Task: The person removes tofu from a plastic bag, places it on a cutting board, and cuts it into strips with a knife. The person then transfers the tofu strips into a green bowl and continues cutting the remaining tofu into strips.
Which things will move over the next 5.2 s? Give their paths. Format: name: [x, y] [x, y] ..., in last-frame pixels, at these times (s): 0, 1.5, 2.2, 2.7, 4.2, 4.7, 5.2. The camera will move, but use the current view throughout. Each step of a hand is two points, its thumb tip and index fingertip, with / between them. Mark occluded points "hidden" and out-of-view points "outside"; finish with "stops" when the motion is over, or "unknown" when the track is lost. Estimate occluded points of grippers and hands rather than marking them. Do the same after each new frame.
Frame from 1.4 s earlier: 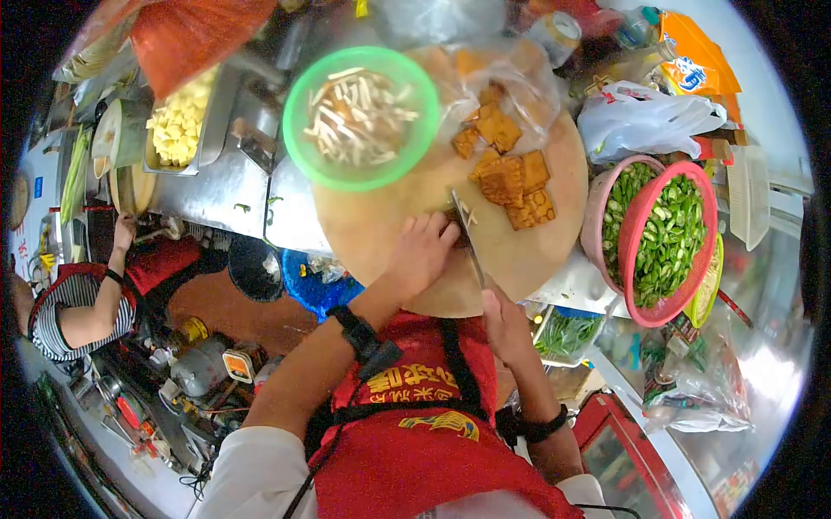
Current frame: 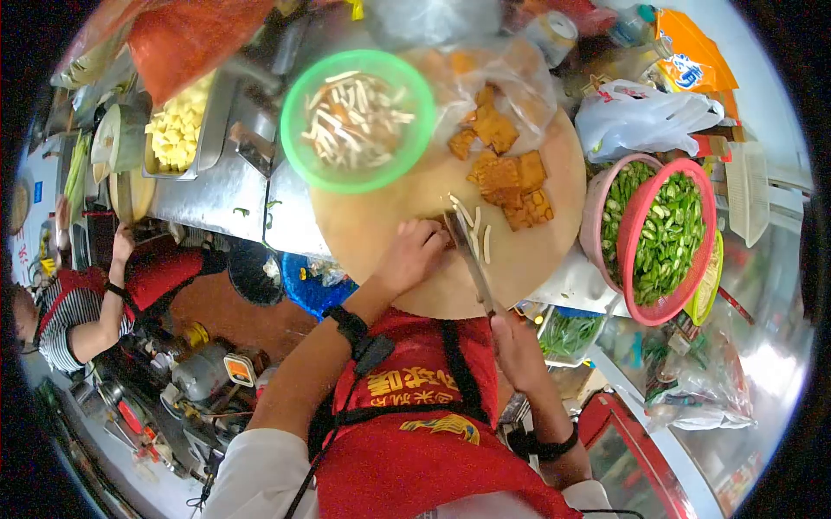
steel cleaver: [470, 262] [462, 270] [452, 253] [457, 263] [446, 271] [472, 276] [502, 323]
brown tofu piece: [443, 230] [434, 235] [430, 237] [428, 236] [420, 235] [477, 241] [474, 243]
left hand: [444, 255]/[442, 238] [420, 245]/[426, 229] [423, 245]/[428, 230] [423, 244]/[424, 230] [413, 250]/[416, 228] [395, 249]/[393, 226] [464, 252]/[467, 208]
right hand: [492, 320]/[490, 297] [484, 325]/[483, 303] [474, 305]/[469, 292] [482, 319]/[478, 299] [471, 328]/[469, 310] [496, 337]/[505, 308] [526, 380]/[530, 355]

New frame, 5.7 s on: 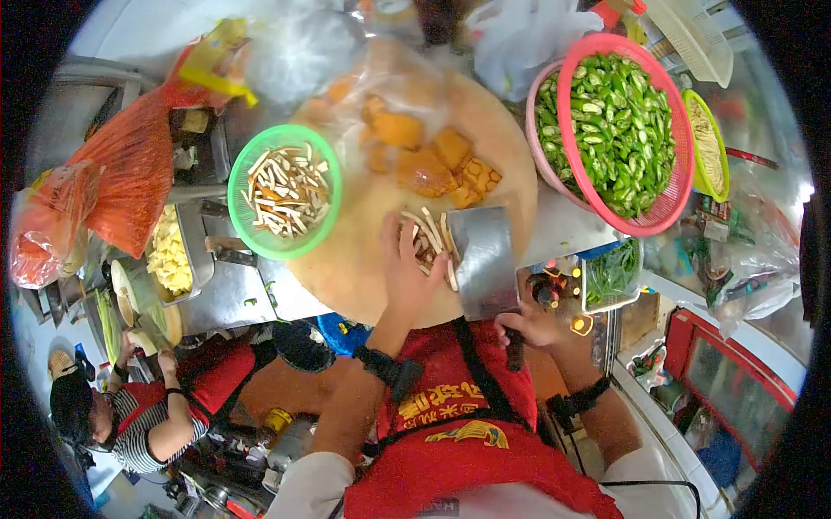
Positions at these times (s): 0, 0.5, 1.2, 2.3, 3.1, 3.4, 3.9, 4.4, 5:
steel cleaver: [486, 263] [384, 244] [562, 256] [427, 255] [430, 255] [424, 251] [417, 257] [426, 262] [414, 257]
brown tofu piece: [432, 243] [337, 219] hidden hidden hidden hidden hidden hidden hidden
brown tofu piece: [423, 173] [423, 173] [408, 167] [407, 244] [405, 247] [403, 249] [400, 247] stops
left hand: [441, 255]/[414, 220] [370, 231]/[348, 206] [428, 181]/[416, 146] [407, 254]/[400, 241] [406, 257]/[397, 245] [397, 263]/[395, 244] [397, 265]/[396, 251] [397, 270]/[397, 255] [400, 274]/[397, 259]
right hand: [501, 323]/[504, 326] [405, 318]/[409, 323] [576, 318]/[579, 327] [464, 297]/[467, 280] [467, 292]/[466, 276] [461, 289]/[459, 274] [455, 296]/[454, 275] [463, 299]/[462, 283] [452, 300]/[454, 289]

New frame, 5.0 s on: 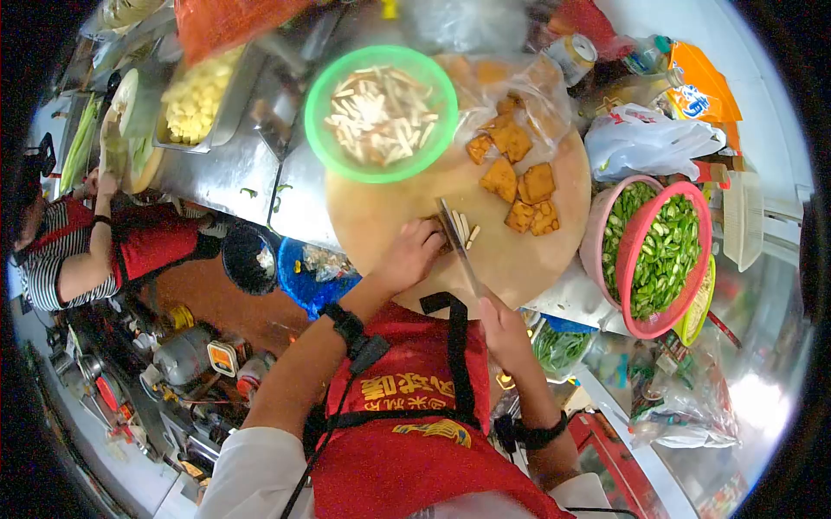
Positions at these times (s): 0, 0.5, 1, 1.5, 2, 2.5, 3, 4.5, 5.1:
steel cleaver: [461, 249] [455, 264] [473, 260] [464, 263] [460, 252] [469, 263] [450, 247] [490, 254] [550, 303]
brown tofu piece: [439, 235] [433, 235] [438, 237] [439, 238] [438, 238] [435, 234] [435, 232] [472, 221] hidden
left hand: [434, 255]/[440, 240] [429, 257]/[435, 242] [423, 253]/[433, 238] [428, 253]/[439, 235] [428, 253]/[437, 235] [430, 252]/[434, 235] [430, 249]/[433, 237] [482, 220]/[473, 189] [510, 194]/[519, 175]
right hand: [480, 305]/[475, 295] [478, 318]/[476, 298] [499, 307]/[490, 311] [485, 316]/[486, 302] [484, 306]/[483, 289] [495, 315]/[487, 298] [472, 297]/[470, 280] [491, 310]/[487, 319] [553, 363]/[547, 366]

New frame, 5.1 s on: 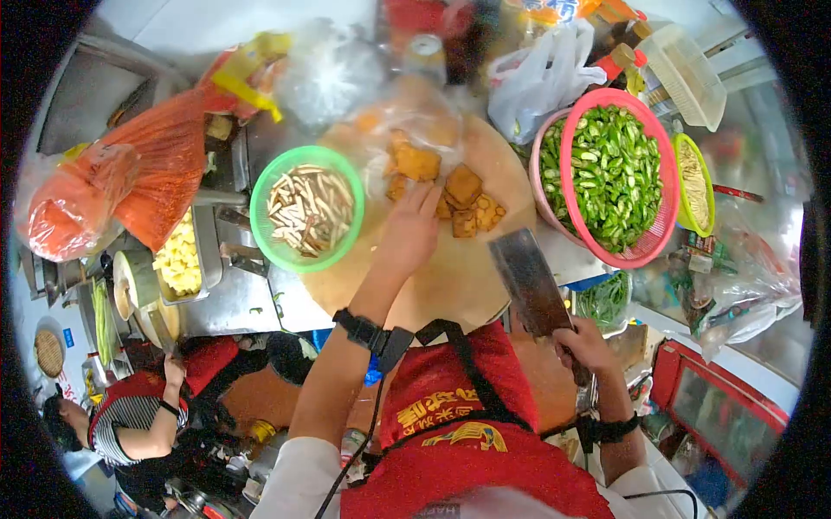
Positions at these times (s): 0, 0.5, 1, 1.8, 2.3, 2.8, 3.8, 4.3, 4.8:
steel cleaver: [528, 283] [551, 326] [535, 314] [440, 268] [441, 273] [425, 272] [412, 266] [426, 281] [414, 277]
brown tofu piece: [462, 184] [463, 183] [448, 193] [394, 261] stops
brown tofu wedge: [434, 200] hidden hidden [414, 217] stops
left hand: [434, 214]/[433, 194] [472, 194]/[453, 173] [454, 208]/[439, 177] [398, 281]/[373, 256] [404, 278]/[382, 252] [392, 276]/[389, 264] [396, 276]/[391, 263] [396, 275]/[388, 265] [395, 284]/[389, 273]
right hand: [557, 336]/[555, 340] [558, 377]/[554, 379] [553, 365]/[554, 373] [474, 313]/[472, 301] [474, 318]/[474, 302] [456, 314]/[457, 299] [447, 302]/[446, 291] [459, 313]/[458, 307] [453, 316]/[453, 302]

